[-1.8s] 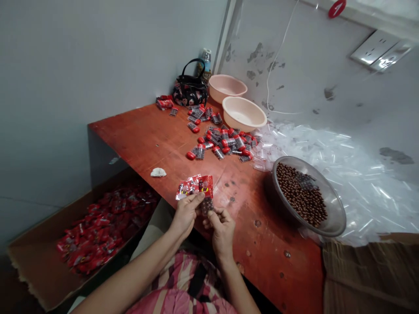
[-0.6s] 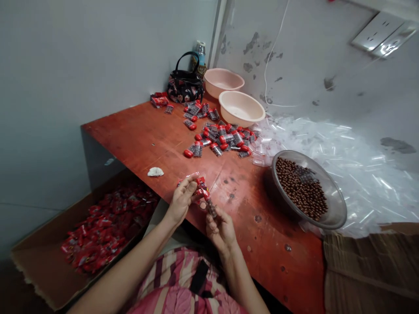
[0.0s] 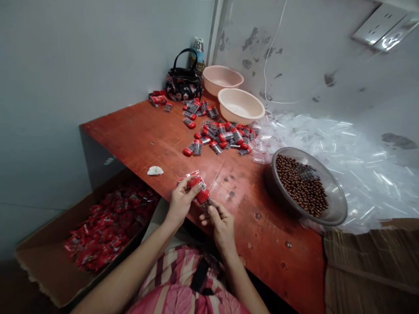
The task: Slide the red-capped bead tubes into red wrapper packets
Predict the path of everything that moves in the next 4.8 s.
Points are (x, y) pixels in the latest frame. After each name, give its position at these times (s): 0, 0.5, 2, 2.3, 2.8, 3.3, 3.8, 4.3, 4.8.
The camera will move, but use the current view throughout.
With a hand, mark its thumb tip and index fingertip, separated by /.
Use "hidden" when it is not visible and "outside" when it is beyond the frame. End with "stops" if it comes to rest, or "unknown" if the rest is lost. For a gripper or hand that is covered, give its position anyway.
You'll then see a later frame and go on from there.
red wrapper packet: (198, 188) (197, 191) (201, 189) (203, 195) (205, 195) (208, 189) (211, 194) (205, 197) (201, 199)
left hand: (199, 187)/(196, 177) (198, 200)/(198, 196) (206, 196)/(210, 194) (208, 199)/(210, 201) (206, 201)/(213, 199) (208, 197)/(205, 200) (213, 207)/(211, 218) (210, 205)/(216, 203) (203, 207)/(210, 208)
right hand: (211, 208)/(207, 200) (207, 210)/(209, 197) (209, 212)/(204, 211) (210, 211)/(205, 212) (212, 210)/(208, 216) (211, 212)/(204, 214) (218, 207)/(209, 221) (208, 210)/(204, 220) (206, 214)/(202, 217)

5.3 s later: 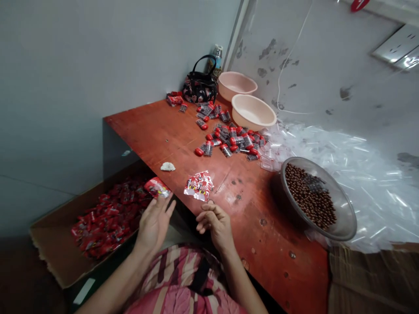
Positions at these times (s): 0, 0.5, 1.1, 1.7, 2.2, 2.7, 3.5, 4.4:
red wrapper packet: hidden hidden hidden hidden (211, 184) (199, 178) (196, 174) (213, 177)
red-capped bead tube: (208, 148) (208, 148) (208, 148) (208, 148) (208, 148) (208, 148) (213, 191) (214, 196)
left hand: (164, 201)/(169, 198) (206, 190)/(210, 183) (178, 171)/(175, 158) (197, 189)/(200, 175) (206, 195)/(210, 184) (199, 184)/(198, 191) (196, 173)/(196, 173) (216, 185)/(216, 189)
right hand: (207, 209)/(204, 209) (214, 208)/(209, 212) (217, 201)/(212, 204) (223, 194)/(219, 196) (213, 186)/(215, 180) (211, 150)/(212, 156) (215, 196)/(214, 192) (220, 196)/(217, 196)

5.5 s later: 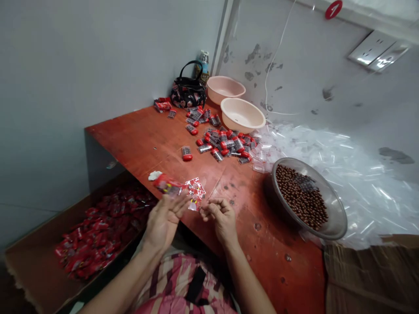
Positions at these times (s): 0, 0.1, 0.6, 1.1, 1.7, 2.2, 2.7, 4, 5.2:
red wrapper packet: (167, 185) (141, 186) hidden hidden hidden hidden hidden hidden hidden
red-capped bead tube: (169, 186) (143, 186) hidden hidden hidden hidden hidden hidden hidden
red wrapper packet: hidden hidden (196, 193) (193, 194) (165, 190) (172, 184) (188, 184) (199, 188) hidden
red-capped bead tube: (187, 154) (187, 154) (187, 154) (187, 154) (181, 151) (179, 195) (200, 198) (205, 202) hidden
left hand: (171, 197)/(182, 193) (162, 198)/(171, 188) (193, 204)/(199, 196) (191, 198)/(193, 205) (167, 192)/(168, 193) (172, 184)/(172, 183) (192, 185)/(192, 188) (204, 196)/(205, 202) (201, 205)/(207, 198)
right hand: (211, 203)/(211, 203) (216, 202)/(215, 205) (212, 201)/(210, 203) (202, 194)/(207, 186) (188, 152)/(182, 152) (188, 202)/(188, 202) (202, 203)/(201, 205) (204, 205)/(205, 204) (213, 198)/(213, 197)

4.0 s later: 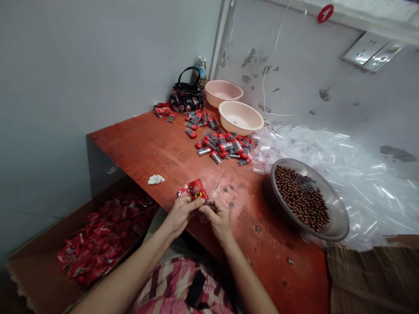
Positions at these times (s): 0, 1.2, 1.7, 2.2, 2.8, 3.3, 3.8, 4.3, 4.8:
red wrapper packet: hidden (199, 196) (194, 194) (175, 195) (184, 193) (194, 192) (196, 190) (199, 192) (191, 195)
red-capped bead tube: (216, 157) (216, 157) (216, 157) (217, 166) (199, 205) (201, 207) (201, 204) (203, 209) (196, 203)
left hand: (202, 199)/(204, 205) (201, 208)/(206, 201) (194, 196)/(197, 198) (175, 192)/(176, 195) (184, 191)/(183, 188) (198, 197)/(198, 197) (200, 199)/(201, 203) (203, 203)/(204, 210) (196, 205)/(200, 210)
right hand: (203, 208)/(203, 207) (212, 201)/(212, 200) (204, 182)/(204, 181) (215, 168)/(216, 171) (204, 214)/(200, 209) (206, 214)/(204, 210) (207, 211)/(204, 210) (209, 211)/(206, 216) (203, 212)/(203, 209)

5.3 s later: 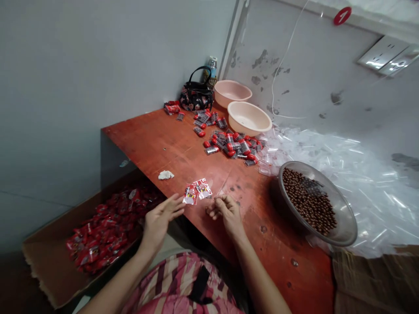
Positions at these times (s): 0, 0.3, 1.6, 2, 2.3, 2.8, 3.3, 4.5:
red wrapper packet: hidden hidden (190, 187) (180, 182) (180, 180) (179, 182) (185, 184) (199, 184)
red-capped bead tube: (212, 150) (212, 150) (211, 150) (209, 153) (203, 174) (204, 170) (199, 195) (203, 203)
left hand: (173, 200)/(177, 193) (206, 194)/(209, 186) (191, 188)/(190, 193) (183, 182)/(181, 181) (181, 179)/(179, 177) (179, 182)/(177, 180) (186, 182)/(185, 182) (204, 195)/(206, 198)
right hand: (218, 199)/(216, 201) (218, 201)/(216, 206) (212, 148)/(219, 156) (208, 153)/(212, 153) (215, 171)/(215, 174) (200, 171)/(207, 166) (201, 202)/(200, 195) (205, 207)/(212, 193)

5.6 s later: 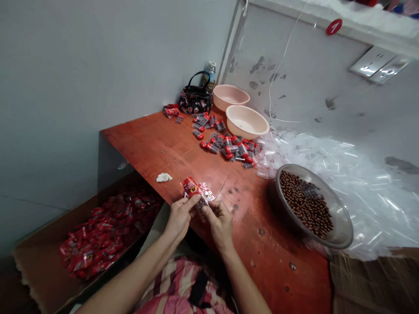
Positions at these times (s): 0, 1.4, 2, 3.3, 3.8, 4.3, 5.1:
red wrapper packet: (192, 189) (191, 196) (193, 198) hidden hidden hidden hidden
red-capped bead tube: (202, 203) (198, 213) (199, 213) hidden hidden hidden hidden
red wrapper packet: hidden hidden hidden hidden (211, 193) (192, 170) hidden
left hand: (199, 196)/(201, 199) (197, 202)/(200, 203) (201, 208)/(205, 208) (210, 206)/(209, 192) (208, 202)/(209, 189) (194, 174)/(192, 180) (203, 123)/(205, 122)
right hand: (207, 207)/(209, 206) (203, 221)/(205, 219) (203, 224)/(205, 222) (220, 209)/(218, 215) (218, 190)/(219, 185) (214, 158)/(213, 159) (203, 119)/(205, 117)

